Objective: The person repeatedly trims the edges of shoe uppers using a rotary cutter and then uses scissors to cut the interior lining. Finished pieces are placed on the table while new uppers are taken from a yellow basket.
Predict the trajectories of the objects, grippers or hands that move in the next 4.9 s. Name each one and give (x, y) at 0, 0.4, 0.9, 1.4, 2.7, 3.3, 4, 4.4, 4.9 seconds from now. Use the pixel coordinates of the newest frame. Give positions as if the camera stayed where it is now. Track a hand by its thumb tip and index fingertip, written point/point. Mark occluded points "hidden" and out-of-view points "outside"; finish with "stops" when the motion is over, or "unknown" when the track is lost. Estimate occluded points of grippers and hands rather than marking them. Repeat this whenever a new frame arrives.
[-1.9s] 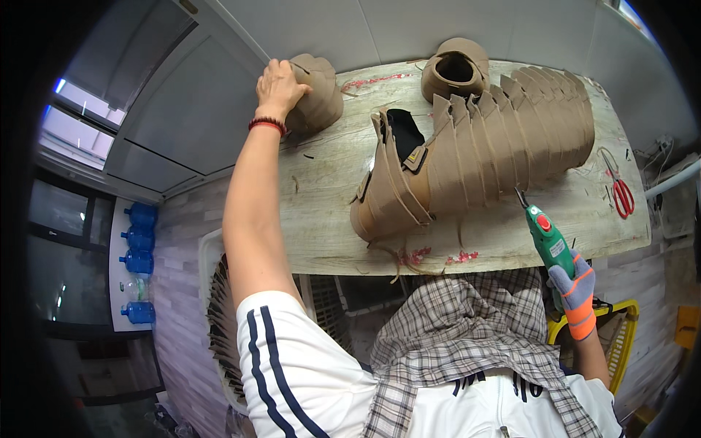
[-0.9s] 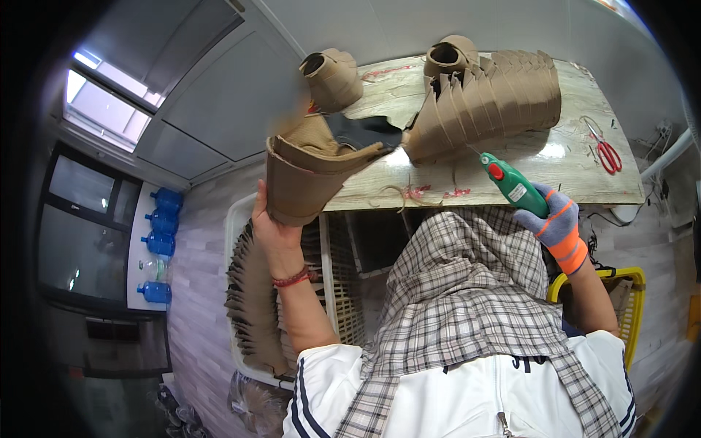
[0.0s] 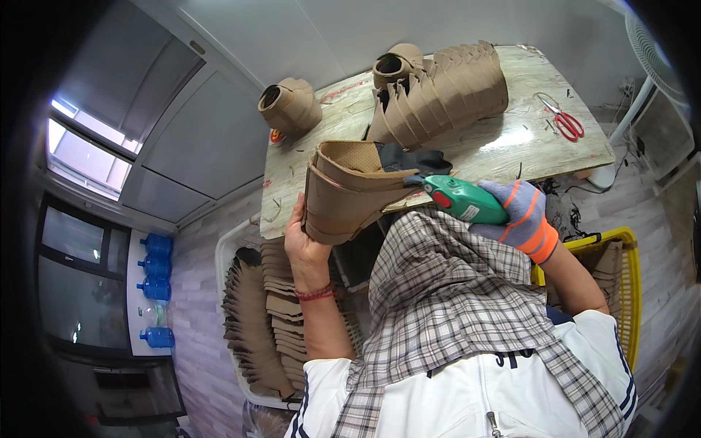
green electric cutter: (462, 200) (452, 203) (463, 204) (474, 197) (463, 185) (465, 193) (444, 207) (470, 190) (480, 194)
tan shoe upper: (346, 200) (356, 194) (286, 178) (283, 179) (304, 181) (336, 185) (334, 179) (259, 175) (290, 166)
tan shoe upper: (355, 170) (363, 156) hidden hidden hidden (285, 182) (285, 182) (285, 182) hidden
left hand: (297, 195)/(311, 179) (300, 199)/(318, 178) (284, 205)/(275, 195) (263, 197)/(261, 189) (257, 182)/(263, 169) (291, 186)/(298, 175) (299, 190)/(305, 170) (295, 212)/(284, 212) (296, 187)/(282, 173)
right hand: (473, 228)/(483, 187) (460, 239)/(465, 198) (469, 239)/(479, 205) (478, 227)/(488, 197) (470, 211)/(482, 172) (474, 219)/(486, 179) (451, 241)/(460, 195) (474, 221)/(482, 189) (484, 218)/(493, 193)

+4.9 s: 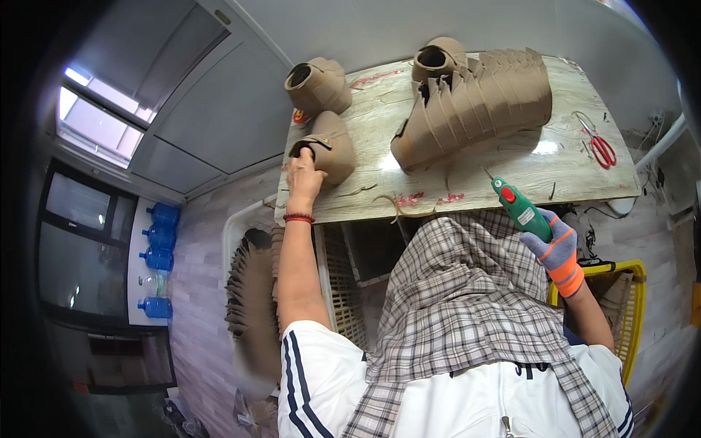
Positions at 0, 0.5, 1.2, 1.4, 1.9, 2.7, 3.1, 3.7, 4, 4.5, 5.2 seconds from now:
green electric cutter: (520, 210) (526, 196) (511, 192) (512, 200) (506, 207) (474, 198) (481, 190) (493, 163) (523, 163) (531, 175) (519, 182)
tan shoe upper: (410, 148) (420, 140) (344, 166) (361, 173) (390, 175) (371, 170) (397, 162) (419, 154) (339, 141) (325, 141) (314, 148)
tan shoe upper: hidden hidden (444, 134) (444, 134) (444, 134) (444, 134) (444, 134) (444, 134) (444, 134) (444, 134) (417, 144)
left hand: (323, 172)/(311, 155) (427, 161)/(422, 152) (282, 159)/(294, 144) (301, 167)/(311, 149) (327, 164)/(340, 149) (382, 210)/(368, 187) (411, 199)/(410, 189) (438, 221)/(440, 212) (345, 217)/(340, 211) (327, 157)/(311, 138) (407, 174)/(402, 164)
right hand: (521, 236)/(533, 211) (526, 221)/(535, 210) (514, 225)/(531, 186) (513, 230)/(534, 191) (509, 236)/(530, 197) (480, 235)/(490, 198) (485, 228)/(496, 193) (500, 195)/(503, 187) (524, 190)/(527, 182) (534, 199)/(538, 194) (519, 205)/(527, 197)

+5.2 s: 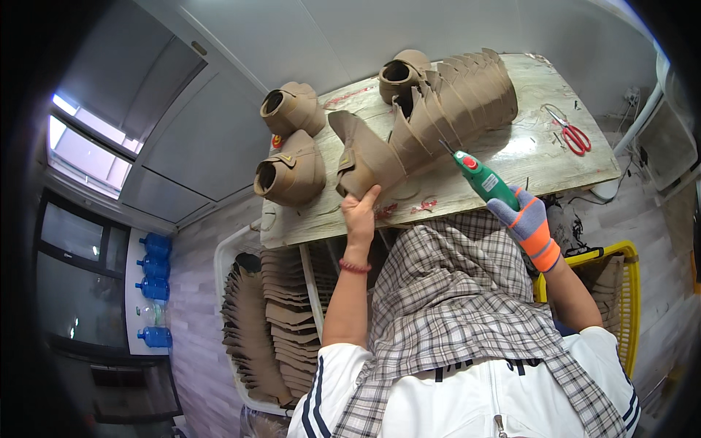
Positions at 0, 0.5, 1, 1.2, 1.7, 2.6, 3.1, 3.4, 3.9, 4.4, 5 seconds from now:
green electric cutter: (485, 182) (450, 192) (459, 195) (458, 184) (458, 161) (462, 203) (446, 211) (438, 203) (485, 184) (500, 181) (481, 182)
tan shoe upper: (367, 161) (360, 179) (376, 171) (379, 166) (391, 163) (329, 197) (344, 198) (338, 184) (247, 92) (289, 97) (287, 105)
tan shoe upper: (409, 142) (409, 142) (409, 142) (409, 142) (409, 142) (409, 142) (409, 142) (409, 142) (409, 142) (409, 142) (370, 140)
left hand: (376, 188)/(371, 179) (370, 204)/(362, 187) (383, 199)/(378, 189) (399, 206)/(397, 202) (408, 221)/(411, 213) (285, 195)/(292, 181) (301, 189)/(311, 175) (309, 186)/(311, 168) (250, 110)/(245, 95) (313, 109)/(294, 96) (372, 179)/(363, 167)
right hand: (487, 205)/(497, 196) (455, 226)/(466, 196) (466, 226)/(475, 199) (462, 215)/(472, 193) (465, 189)/(473, 184) (468, 231)/(476, 196) (456, 239)/(461, 200) (446, 236)/(453, 196) (486, 214)/(494, 184) (499, 205)/(510, 185) (482, 206)/(492, 193)

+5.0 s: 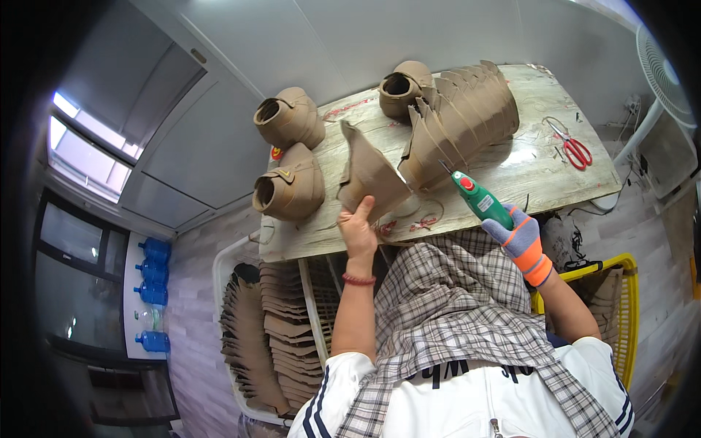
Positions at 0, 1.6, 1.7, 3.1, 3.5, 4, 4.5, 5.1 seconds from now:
green electric cutter: (481, 200) (481, 182) (478, 189) (463, 220) (493, 207) (506, 201) (511, 199) (479, 212)
tan shoe upper: (370, 177) (353, 194) (344, 198) (346, 183) (246, 101) (287, 108) (278, 118) (278, 118)
tan shoe upper: (419, 159) (419, 159) (419, 159) (419, 159) (419, 159) (419, 159) (424, 160) (355, 189)
tan shoe upper: hidden hidden hidden hidden hidden hidden (438, 148) (375, 175)
tan shoe upper: hidden hidden hidden hidden hidden hidden (451, 138) (394, 151)
left hand: (371, 198)/(362, 185) (316, 206)/(324, 187) (307, 204)/(315, 186) (329, 197)/(333, 179) (250, 121)/(239, 105) (284, 114)/(265, 93) (434, 180)/(427, 168) (370, 209)/(365, 208)
right hand: (482, 225)/(491, 211) (484, 211)/(494, 191) (482, 217)/(493, 194) (466, 251)/(474, 215) (494, 236)/(503, 205) (505, 225)/(515, 202) (511, 223)/(521, 209) (480, 231)/(493, 211)

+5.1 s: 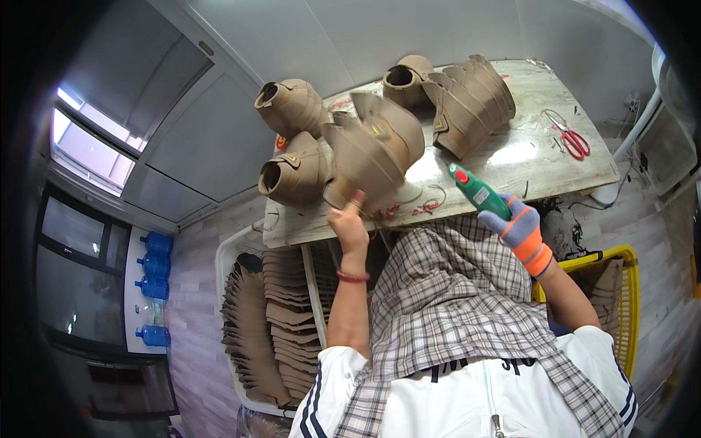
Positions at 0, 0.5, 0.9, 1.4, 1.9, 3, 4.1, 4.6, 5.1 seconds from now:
green electric cutter: (479, 193) (461, 183) (454, 177) (454, 172) (455, 171) (471, 198) (457, 187) (487, 178) (482, 189)
tan shoe upper: (357, 170) (360, 168) (366, 170) (357, 162) (364, 165) (338, 196) (354, 174) (269, 96) (281, 89)
tan shoe upper: (377, 157) (378, 146) (386, 144) (380, 124) (384, 124) (348, 166) (377, 147) (303, 68) (292, 96)
left hand: (371, 189)/(366, 189) (348, 191)/(341, 172) (375, 197)/(369, 187) (393, 215)/(389, 208) (399, 220)/(394, 212) (291, 193)/(299, 180) (332, 183)/(332, 162) (282, 154)/(269, 151) (282, 92)/(277, 85)
right hand: (480, 211)/(492, 193) (465, 212)/(475, 187) (458, 207)/(468, 181) (457, 198)/(465, 184) (461, 196)/(466, 191) (477, 225)/(485, 191) (460, 218)/(468, 186) (488, 201)/(500, 184) (484, 208)/(494, 190)

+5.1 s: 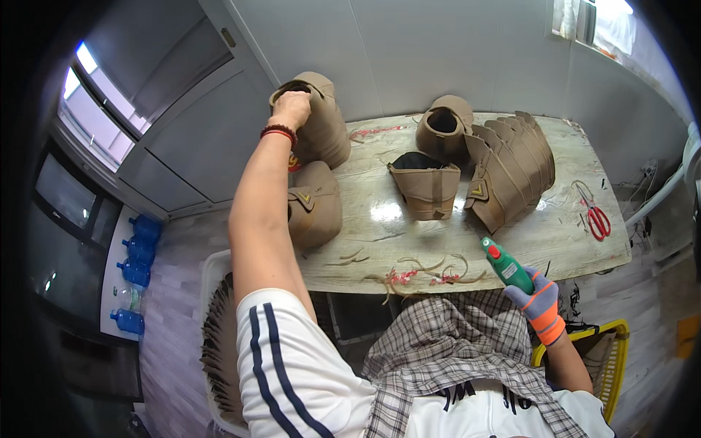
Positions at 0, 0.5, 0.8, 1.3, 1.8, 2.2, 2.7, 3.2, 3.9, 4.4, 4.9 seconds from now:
green electric cutter: (508, 268) (505, 242) (504, 263) (512, 258) (527, 241) (511, 274) (499, 285) (492, 290) (512, 260) (521, 255) (527, 258)
tan shoe upper: (308, 106) (299, 116) (414, 210) (421, 197) (444, 217) (370, 237) (374, 238) (389, 241) (274, 118) (307, 109) (307, 111)
tan shoe upper: (320, 118) (325, 130) (334, 149) (334, 149) (334, 149) (334, 149) (334, 149) (334, 149) (334, 149) hidden hidden
left hand: (308, 110)/(304, 100) (287, 135)/(277, 110) (404, 251)/(395, 221) (435, 271)/(434, 264) (423, 291)/(439, 281) (314, 231)/(326, 218) (320, 238)/(329, 228) (341, 232)/(353, 222) (276, 168)/(254, 164) (310, 106)/(302, 76) (399, 202)/(407, 208)
right hand: (506, 290)/(519, 270) (503, 273)/(515, 247) (501, 299)/(514, 264) (506, 293)/(516, 267) (526, 276)/(524, 261) (508, 304)/(529, 271) (495, 314)/(516, 277) (489, 319)/(509, 281) (508, 289)/(523, 261) (519, 278)/(530, 257) (524, 282)/(535, 263)

